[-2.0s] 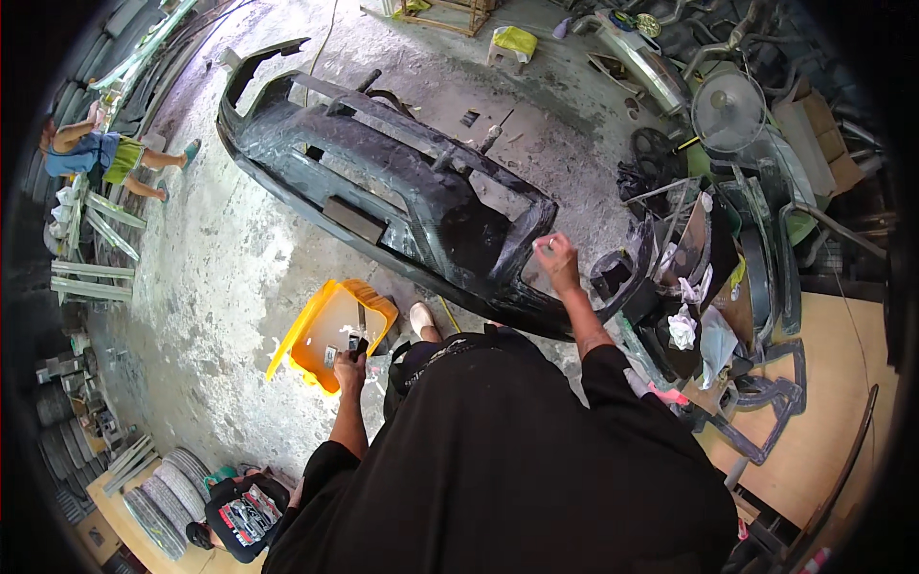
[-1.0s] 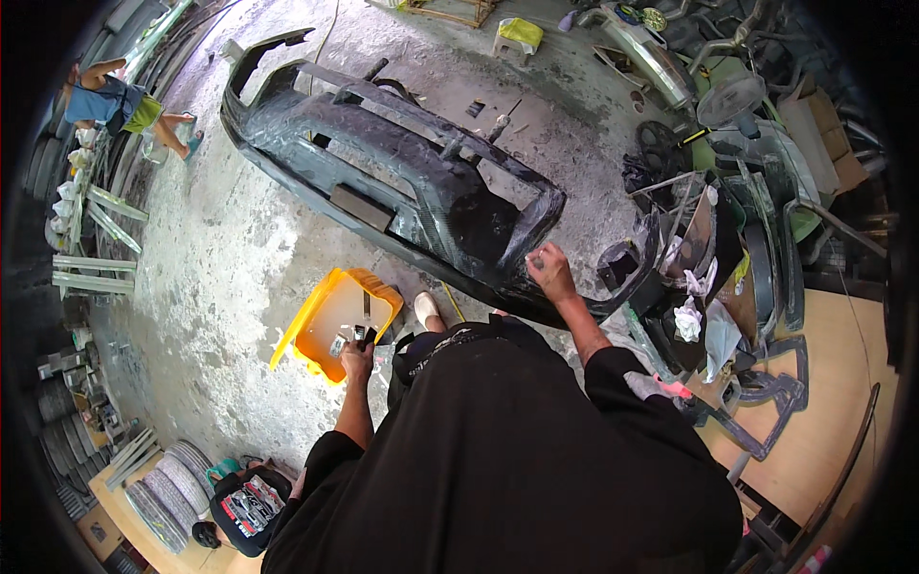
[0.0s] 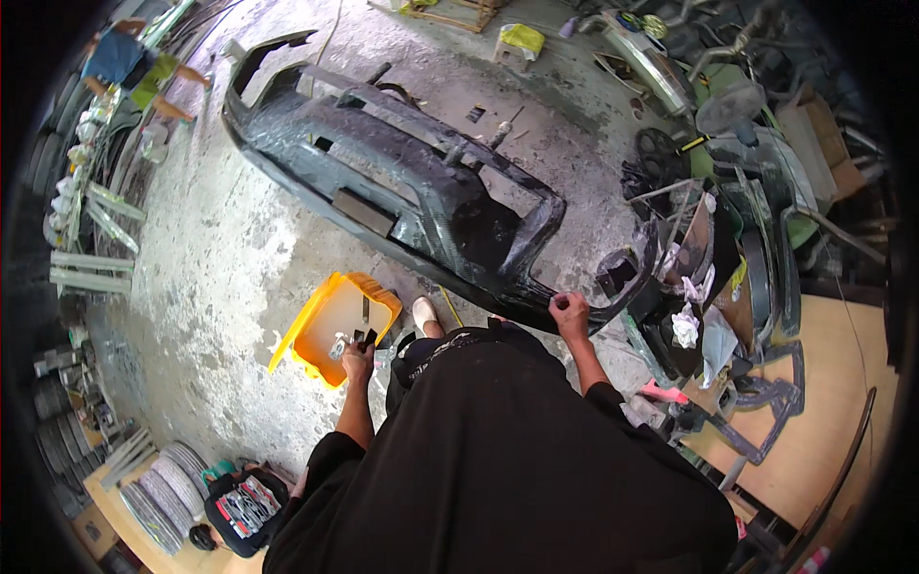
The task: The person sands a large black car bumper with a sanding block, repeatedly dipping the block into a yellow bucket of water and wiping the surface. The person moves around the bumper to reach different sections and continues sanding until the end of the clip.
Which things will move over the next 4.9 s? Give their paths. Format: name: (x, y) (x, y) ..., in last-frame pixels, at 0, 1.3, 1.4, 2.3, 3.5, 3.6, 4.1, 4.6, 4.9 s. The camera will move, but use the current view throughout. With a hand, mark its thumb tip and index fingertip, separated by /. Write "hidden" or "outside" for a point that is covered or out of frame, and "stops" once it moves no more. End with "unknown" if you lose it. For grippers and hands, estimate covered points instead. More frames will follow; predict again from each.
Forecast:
black sandpaper sheet: (368, 340) hidden hidden (493, 245) (555, 203) (544, 220) (549, 221) (562, 252) (563, 265)
small dark sanding block: (358, 339) hidden hidden (495, 238) (556, 199) (556, 195) (548, 195) (542, 196) (539, 205)
left hand: (374, 344)/(366, 343) (353, 306)/(345, 298) (358, 311)/(350, 303) (488, 256)/(492, 234) (552, 209)/(548, 205) (549, 211)/(544, 207) (545, 215)/(534, 199) (538, 208)/(527, 201) (539, 220)/(533, 217)
right hand: (551, 299)/(556, 298) (567, 284)/(574, 267) (570, 293)/(577, 277) (529, 278)/(551, 265) (513, 240)/(532, 245) (512, 235)/(530, 239) (550, 229)/(554, 235) (576, 265)/(577, 263) (585, 273)/(588, 275)

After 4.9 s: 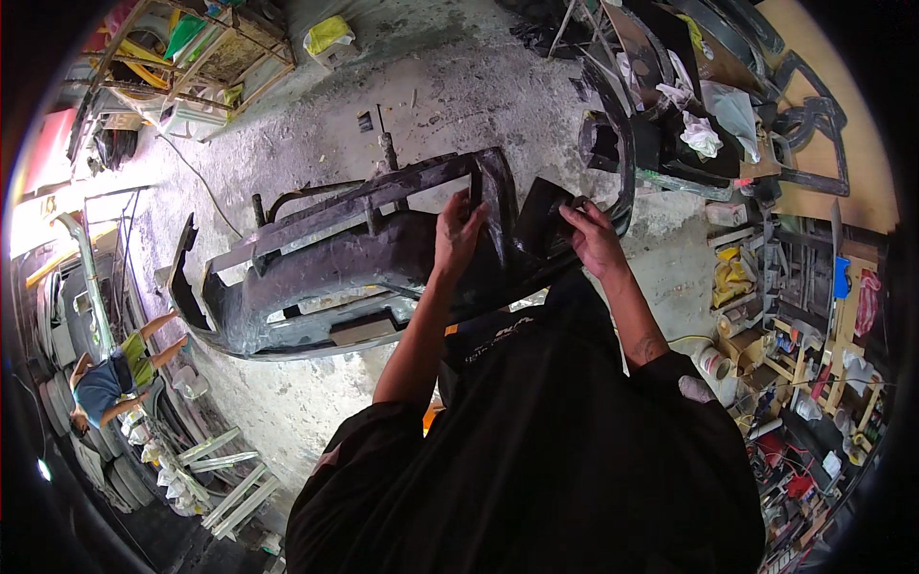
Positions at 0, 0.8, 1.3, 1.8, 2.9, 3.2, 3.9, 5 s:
black sandpaper sheet: (544, 218) (504, 213) (509, 212) (517, 215) (502, 232) (508, 227) (516, 234) (493, 164)
small dark sanding block: (474, 188) (478, 186) (481, 184) (477, 191) (477, 201) (506, 212) (512, 224) (493, 164)
left hand: (486, 204)/(480, 200) (483, 202)/(497, 204) (470, 202)/(489, 191) (480, 205)/(488, 193) (481, 213)/(503, 216) (505, 228)/(503, 206) (514, 251)/(507, 224) (500, 179)/(496, 178)
right hand: (569, 208)/(574, 205) (533, 204)/(539, 188) (523, 205)/(524, 200) (540, 207)/(543, 201) (516, 222)/(518, 221) (518, 227)/(509, 220) (518, 222)/(513, 221) (483, 209)/(503, 202)

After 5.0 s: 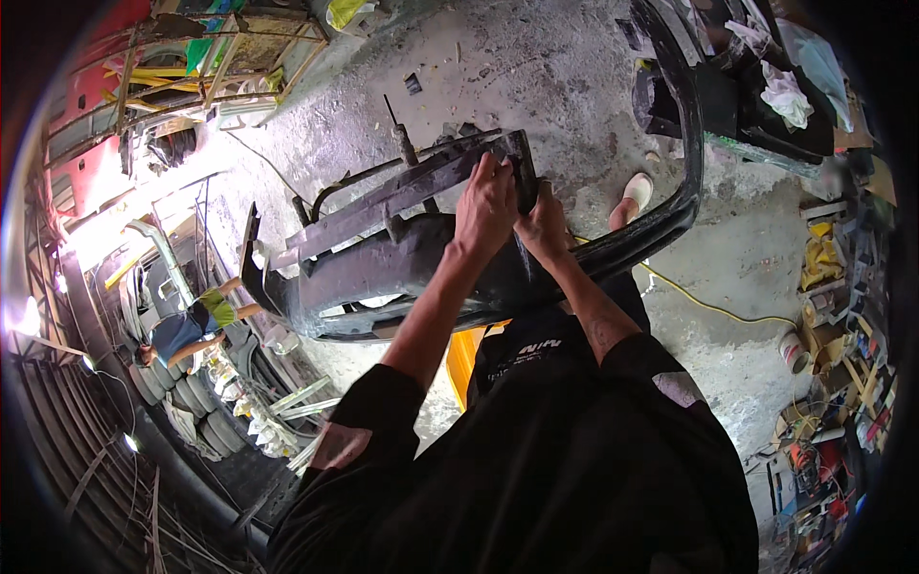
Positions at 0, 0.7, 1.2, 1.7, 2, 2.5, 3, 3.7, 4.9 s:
black sandpaper sheet: (501, 154) (497, 146) (477, 134) (482, 137) (488, 146) (469, 118) (489, 148) (483, 126) (510, 158)
small dark sanding block: (501, 154) (497, 146) (477, 134) (482, 137) (488, 146) (469, 118) (489, 148) (483, 126) (510, 158)
left hand: (511, 171)/(509, 169) (502, 158)/(499, 152) (484, 139)/(480, 140) (490, 144)/(488, 148) (496, 152)/(492, 157) (467, 115)/(466, 126) (499, 147)/(495, 153) (491, 130)/(485, 136) (520, 168)/(514, 173)
right hand: (503, 202)/(529, 190) (502, 205)/(525, 198) (489, 211)/(509, 193) (491, 211)/(512, 196) (493, 210)/(514, 195) (495, 211)/(512, 197) (495, 209)/(511, 194) (489, 209)/(507, 196) (502, 207)/(518, 192)

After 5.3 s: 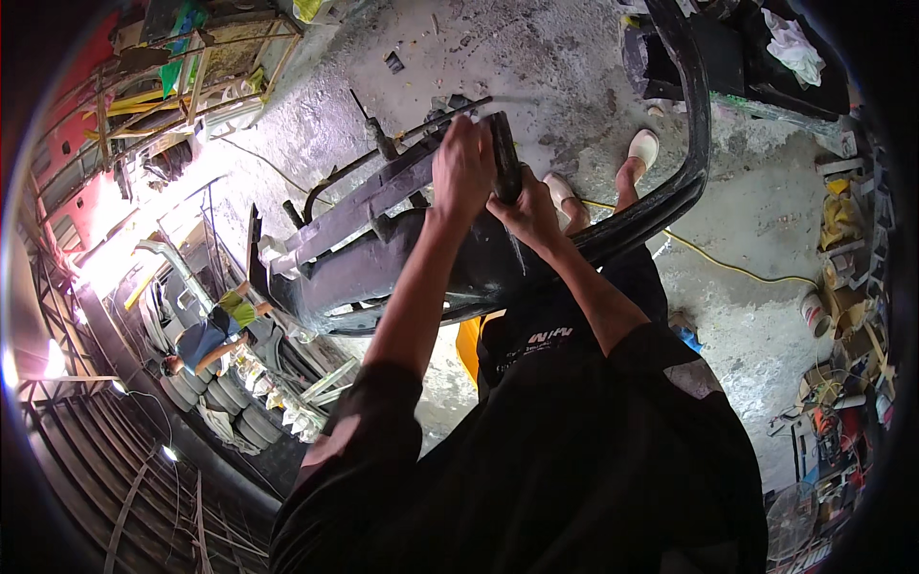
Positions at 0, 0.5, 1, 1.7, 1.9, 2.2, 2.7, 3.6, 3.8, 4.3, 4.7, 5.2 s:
black sandpaper sheet: (478, 123) (486, 125) (469, 107) (478, 92) (480, 134) (483, 138) (471, 109) (475, 142) (477, 128) (468, 105) (478, 124) (464, 114)
small dark sanding block: (478, 123) (486, 125) (469, 107) (478, 92) (480, 134) (483, 138) (471, 109) (475, 142) (477, 128) (468, 105) (478, 124) (464, 114)
left hand: (490, 127)/(483, 137) (490, 135)/(486, 136) (480, 117)/(476, 120) (487, 116)/(481, 123) (492, 143)/(488, 148) (495, 143)/(491, 152) (481, 119)/(478, 127) (486, 134)/(475, 124) (485, 139)/(478, 134) (472, 112)/(466, 110) (484, 131)/(480, 133) (473, 118)/(471, 126)

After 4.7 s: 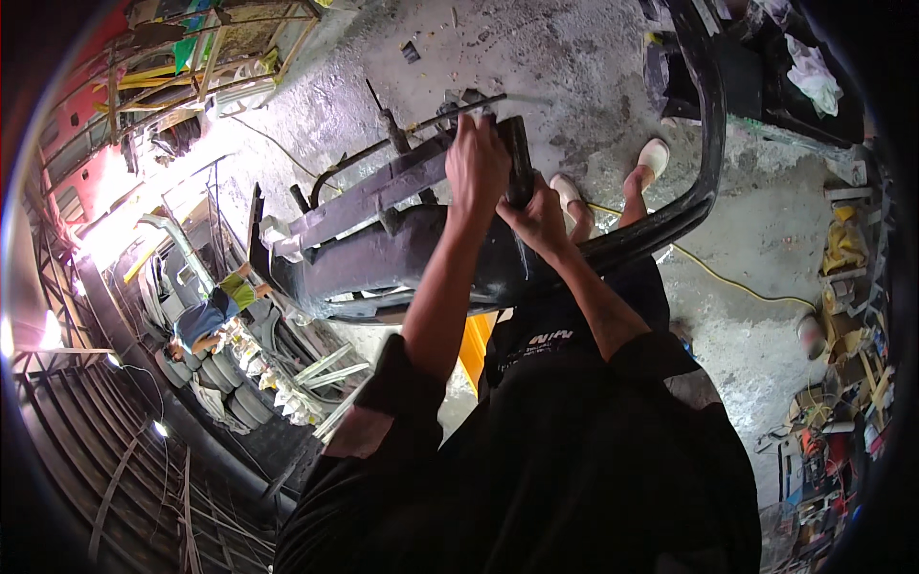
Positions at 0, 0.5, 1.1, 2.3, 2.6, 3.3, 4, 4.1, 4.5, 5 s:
black sandpaper sheet: (487, 122) (473, 111) (479, 115) (472, 114) (474, 119) (490, 104) (498, 138) (498, 132) (444, 160) (561, 256)
small dark sanding block: (487, 122) (473, 111) (479, 115) (472, 114) (474, 119) (490, 104) (498, 138) (498, 132) (444, 160) (561, 254)
left hand: (493, 130)/(488, 131) (483, 116)/(480, 124) (491, 122)/(481, 130) (483, 119)/(482, 118) (485, 128)/(481, 126) (496, 119)/(496, 108) (507, 155)/(507, 138) (511, 145)/(508, 126) (445, 169)/(448, 160) (555, 267)/(556, 244)
right hand: (497, 200)/(518, 184) (498, 197)/(516, 184) (492, 202)/(509, 185) (499, 199)/(517, 184) (492, 204)/(509, 186) (488, 207)/(505, 191) (504, 204)/(521, 188) (505, 205)/(520, 191) (513, 201)/(540, 171) (629, 268)/(639, 237)

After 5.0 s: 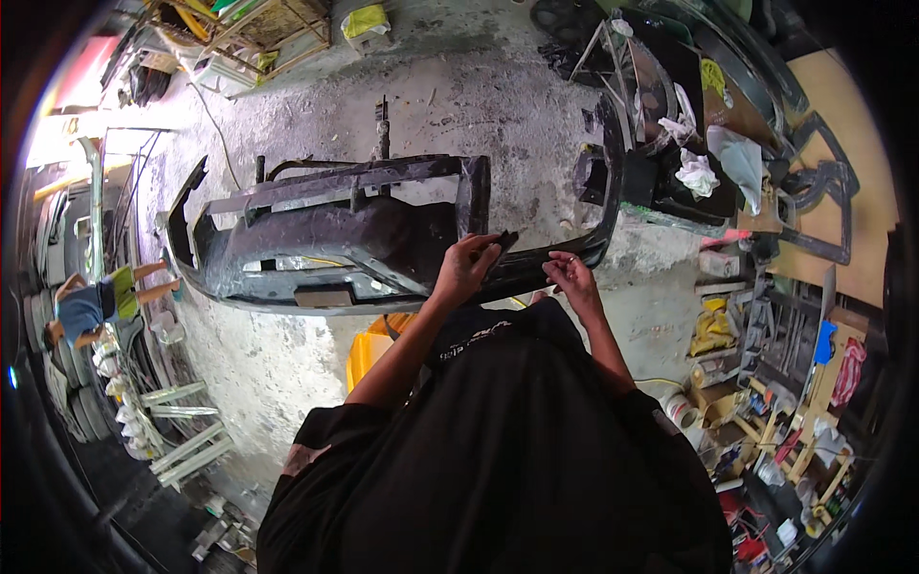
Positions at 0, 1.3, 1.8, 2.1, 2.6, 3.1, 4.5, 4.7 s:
black sandpaper sheet: (501, 245) (544, 300) (484, 354) (458, 371) (495, 378) (524, 374) (434, 249) hidden
small dark sanding block: (501, 244) (541, 298) (469, 347) (420, 375) (420, 369) hidden hidden hidden
left hand: (497, 249)/(497, 239) (546, 320)/(545, 303) (474, 359)/(473, 343) (423, 378)/(424, 369) (425, 375)/(414, 370) (408, 361)/(413, 363) (526, 456)/(525, 453) (527, 442)/(533, 440)
right hand: (546, 267)/(551, 255) (553, 300)/(547, 279) (485, 338)/(499, 324) (459, 364)/(469, 353) (494, 370)/(505, 361) (522, 369)/(535, 362) (419, 244)/(418, 235) (447, 227)/(445, 215)

